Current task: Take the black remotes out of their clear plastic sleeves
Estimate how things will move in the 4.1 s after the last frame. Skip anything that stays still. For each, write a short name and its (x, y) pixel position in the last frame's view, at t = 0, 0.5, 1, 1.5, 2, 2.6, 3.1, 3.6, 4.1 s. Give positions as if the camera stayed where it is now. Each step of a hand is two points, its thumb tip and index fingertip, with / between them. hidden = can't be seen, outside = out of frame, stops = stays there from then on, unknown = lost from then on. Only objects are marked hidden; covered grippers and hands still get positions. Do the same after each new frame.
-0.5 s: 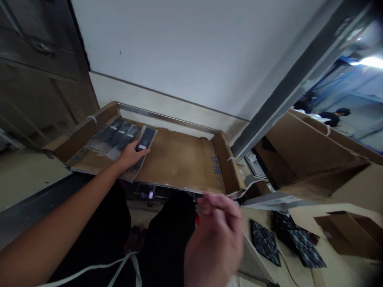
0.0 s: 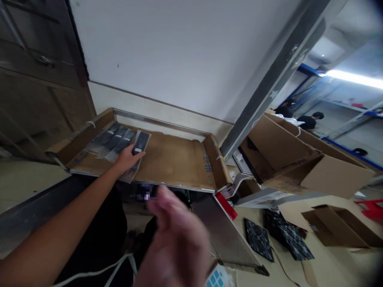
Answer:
black remote with white label: (140, 145) (139, 146) (161, 147) (172, 155) (174, 161) (176, 176) (174, 179) (175, 177) (195, 152)
clear plastic sleeve: (135, 155) (134, 155) (160, 156) (172, 162) (172, 168) (174, 169) (170, 167) (171, 158) (163, 132)
left hand: (145, 152)/(141, 151) (145, 149)/(142, 150) (170, 147)/(166, 145) (167, 128)/(170, 139) (167, 131)/(167, 143) (175, 137)/(174, 139) (177, 139)/(165, 147) (187, 121)/(170, 130) (141, 93)/(138, 111)

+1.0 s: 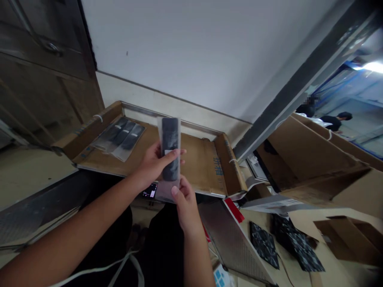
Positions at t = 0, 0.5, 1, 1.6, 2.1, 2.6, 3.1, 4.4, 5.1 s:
black remote with white label: (171, 149) (183, 158) (185, 166) (186, 181) (183, 184) (184, 182) (206, 153) (201, 152) (206, 154)
clear plastic sleeve: (169, 159) (183, 166) (183, 174) (184, 175) (180, 172) (182, 162) (173, 130) (168, 162) (167, 162)
left hand: (182, 151)/(177, 147) (180, 128)/(181, 140) (179, 132)/(178, 145) (188, 139)/(186, 140) (191, 142)/(176, 150) (206, 122)/(184, 131) (151, 86)/(146, 106) (157, 138)/(153, 144) (156, 138)/(152, 144)
right hand: (172, 185)/(169, 174) (179, 183)/(175, 178) (176, 189)/(178, 184) (176, 194)/(182, 192) (176, 197)/(181, 196) (174, 197)/(180, 193) (200, 158)/(203, 163) (199, 157)/(205, 155) (204, 158)/(209, 157)

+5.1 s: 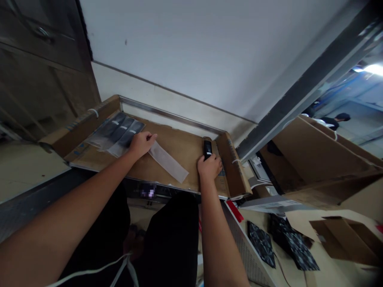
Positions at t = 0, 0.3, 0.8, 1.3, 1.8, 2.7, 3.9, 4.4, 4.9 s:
right hand: (205, 157)/(211, 157) (205, 157)/(210, 157) (205, 158)/(210, 157) (208, 156)/(213, 156) (213, 154)/(215, 153) (148, 198)/(150, 190) (147, 201)/(155, 189) (147, 201)/(153, 189) (152, 197)/(157, 187)

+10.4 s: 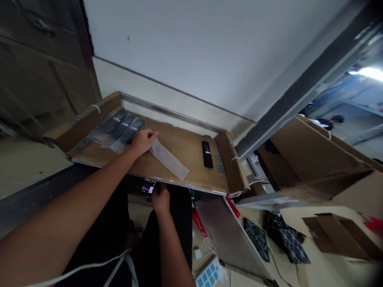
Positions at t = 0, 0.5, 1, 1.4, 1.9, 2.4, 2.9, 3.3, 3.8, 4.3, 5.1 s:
clear plastic sleeve: (169, 159) (169, 159) (170, 160) (168, 160) (169, 161) (169, 161) (167, 154) (170, 150) (196, 150) (190, 149) (172, 146)
left hand: (157, 133)/(154, 139) (158, 133)/(155, 139) (159, 133)/(155, 139) (160, 134)/(155, 139) (159, 133)/(155, 140) (161, 134)/(157, 140) (156, 128)/(153, 135) (154, 127)/(152, 134) (153, 127)/(152, 135) (162, 137)/(159, 141) (161, 137)/(159, 141)
right hand: (157, 189)/(157, 181) (169, 195)/(168, 190) (154, 185)/(152, 181) (172, 195)/(166, 194) (174, 191)/(169, 190) (190, 163)/(188, 168) (182, 156)/(184, 166) (193, 154)/(192, 160) (205, 161)/(206, 156) (197, 158)/(195, 156) (171, 162)/(175, 150)

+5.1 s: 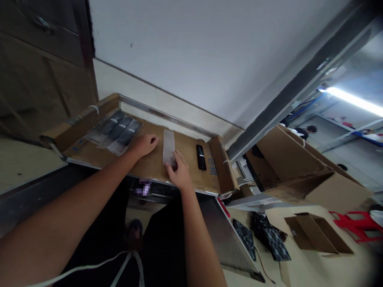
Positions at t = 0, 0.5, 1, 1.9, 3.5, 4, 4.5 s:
black remote with white label: (129, 132) (129, 132) (128, 132) (153, 131) (91, 256) (99, 243) (126, 228)
clear plastic sleeve: (124, 138) (124, 138) (124, 138) (151, 141) (87, 256) (92, 243) (121, 224)
left hand: (159, 139)/(156, 143) (158, 144)/(155, 149) (153, 137)/(152, 135) (166, 127)/(162, 129) unknown
right hand: (168, 163)/(173, 152) (134, 205)/(135, 195) (170, 188)/(165, 187) (180, 192)/(174, 186) (112, 253)/(113, 249) (122, 247)/(121, 239) (123, 257)/(133, 235)

